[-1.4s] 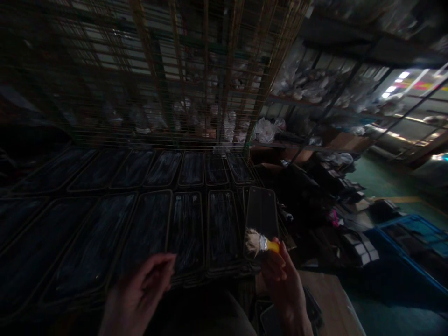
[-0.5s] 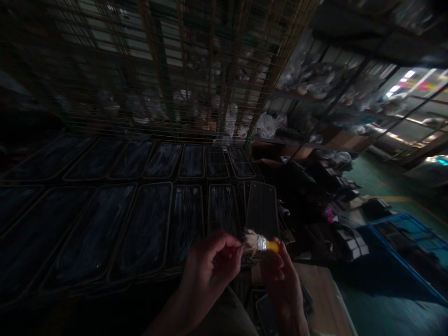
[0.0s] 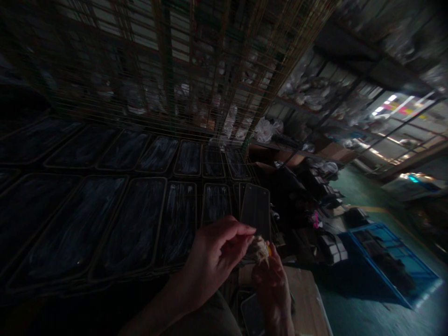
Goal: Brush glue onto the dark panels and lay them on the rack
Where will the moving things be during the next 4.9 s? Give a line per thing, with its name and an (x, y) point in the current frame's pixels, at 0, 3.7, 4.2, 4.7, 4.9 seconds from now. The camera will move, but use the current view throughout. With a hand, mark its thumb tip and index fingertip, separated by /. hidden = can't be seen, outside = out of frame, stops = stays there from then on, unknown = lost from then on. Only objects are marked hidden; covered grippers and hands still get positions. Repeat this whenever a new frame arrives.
yellow-handled glue brush: (265, 249) outside outside outside outside
dark rectangular panel: (256, 213) hidden hidden (262, 221) (266, 224)
right hand: (270, 252)/(269, 247) outside outside outside outside

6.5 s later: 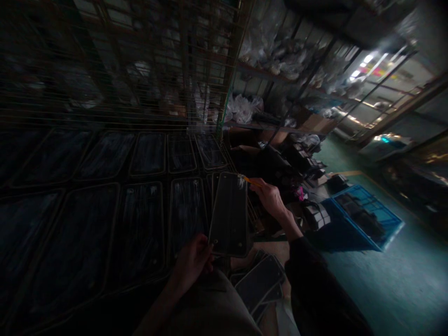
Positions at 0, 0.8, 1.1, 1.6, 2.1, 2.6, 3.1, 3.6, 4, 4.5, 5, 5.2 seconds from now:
yellow-handled glue brush: (252, 182) (246, 228) (240, 179) (234, 215) (247, 206) (248, 195) (247, 202) (255, 261) (245, 231) (238, 202) (258, 201) (245, 184)
right hand: (254, 187)/(249, 181) (253, 221)/(246, 222) (246, 178)/(241, 177) (242, 219)/(234, 214) (259, 204)/(254, 203) (255, 192)/(249, 190) (254, 208)/(247, 203) (268, 272)/(256, 261) (257, 234)/(249, 229) (247, 208)/(241, 204) (267, 205)/(259, 201) (249, 190)/(243, 185)

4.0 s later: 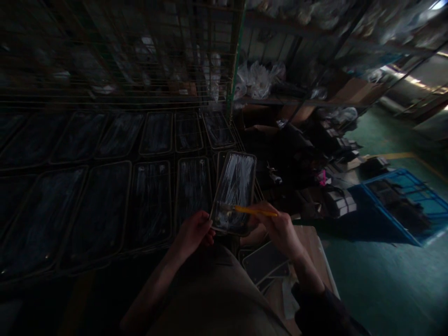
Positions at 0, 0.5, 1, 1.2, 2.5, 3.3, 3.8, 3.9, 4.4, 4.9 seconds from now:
yellow-handled glue brush: (245, 210) (240, 181) (262, 179) (249, 161) (269, 191) (267, 192) (273, 189) (268, 189) (254, 161) (253, 184)
dark rectangular panel: (235, 191) (235, 191) (236, 192) (236, 193) (207, 173) (149, 199) stops
left hand: (214, 220)/(211, 222) (215, 220)/(211, 220) (216, 219)/(212, 220) (218, 219)/(214, 221) (170, 185)/(177, 175) (124, 233)/(121, 219) (153, 240)/(152, 230) (186, 233)/(187, 226) (216, 218)/(213, 220) (218, 218)/(214, 227)
right hand: (258, 214)/(250, 209) (250, 187)/(243, 183) (272, 185)/(264, 180) (253, 168)/(248, 163) (250, 207)/(249, 198) (250, 208)/(248, 198) (264, 208)/(253, 197) (267, 206)/(254, 194) (256, 168)/(250, 160) (256, 192)/(249, 185)

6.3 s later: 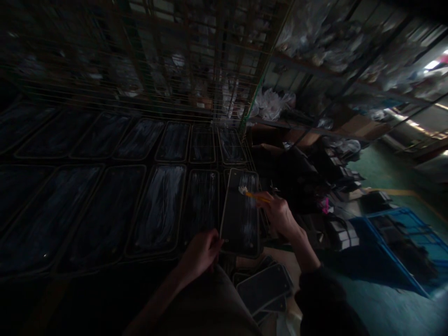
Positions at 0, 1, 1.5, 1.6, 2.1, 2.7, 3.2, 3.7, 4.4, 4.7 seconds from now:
yellow-handled glue brush: (254, 196) (245, 228) (262, 229) (265, 232) (257, 221) (253, 175) (263, 187) (262, 183) (268, 225) (271, 258)
right hand: (259, 201)/(253, 196) (255, 238)/(247, 232) (279, 227)/(270, 227) (281, 230)/(272, 228) (272, 211)/(265, 212) (265, 170)/(260, 172) (274, 183)/(268, 185) (269, 190)/(265, 185) (276, 231)/(270, 224) (283, 271)/(274, 257)

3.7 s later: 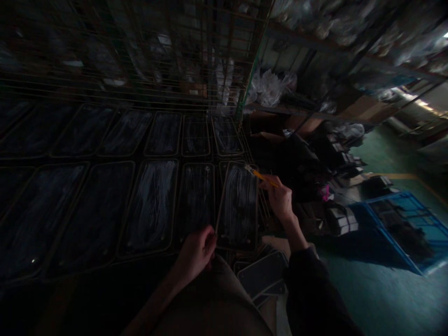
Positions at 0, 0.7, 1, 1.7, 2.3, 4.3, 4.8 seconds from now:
yellow-handled glue brush: (258, 175) (265, 220) (268, 255) (278, 225) (279, 225) hidden (320, 276)
dark rectangular panel: (238, 203) (240, 204) (240, 206) (242, 207) (245, 208) (201, 131) (201, 134)
left hand: (218, 237)/(216, 245) (220, 237)/(216, 246) (220, 237)/(216, 246) (222, 238)/(216, 247) (225, 236)/(218, 245) (187, 142)/(187, 143) (187, 155)/(186, 152)
right hand: (266, 182)/(262, 177) (274, 227)/(268, 220) (281, 268)/(272, 255) (288, 234)/(283, 226) (294, 237)/(283, 229) unknown

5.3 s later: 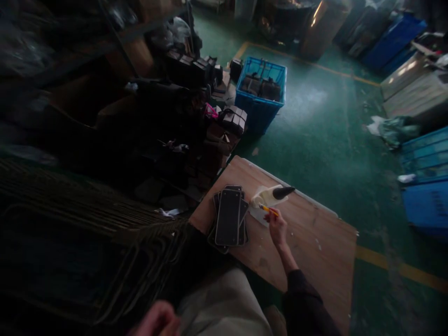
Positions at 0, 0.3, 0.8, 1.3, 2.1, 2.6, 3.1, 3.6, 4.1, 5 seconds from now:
yellow-handled glue brush: (270, 211) (268, 206) (265, 206) (263, 214) (268, 218) (268, 218) (245, 204) (246, 205) (240, 200) (238, 223)
right hand: (272, 212)/(269, 210) (269, 206)/(266, 205) (264, 207)/(263, 205) (264, 217)/(263, 213) (275, 221)/(274, 221) (276, 223)/(272, 222) (254, 211)/(251, 207) (255, 212)/(252, 208) (244, 209)/(241, 203) (242, 232)/(239, 227)

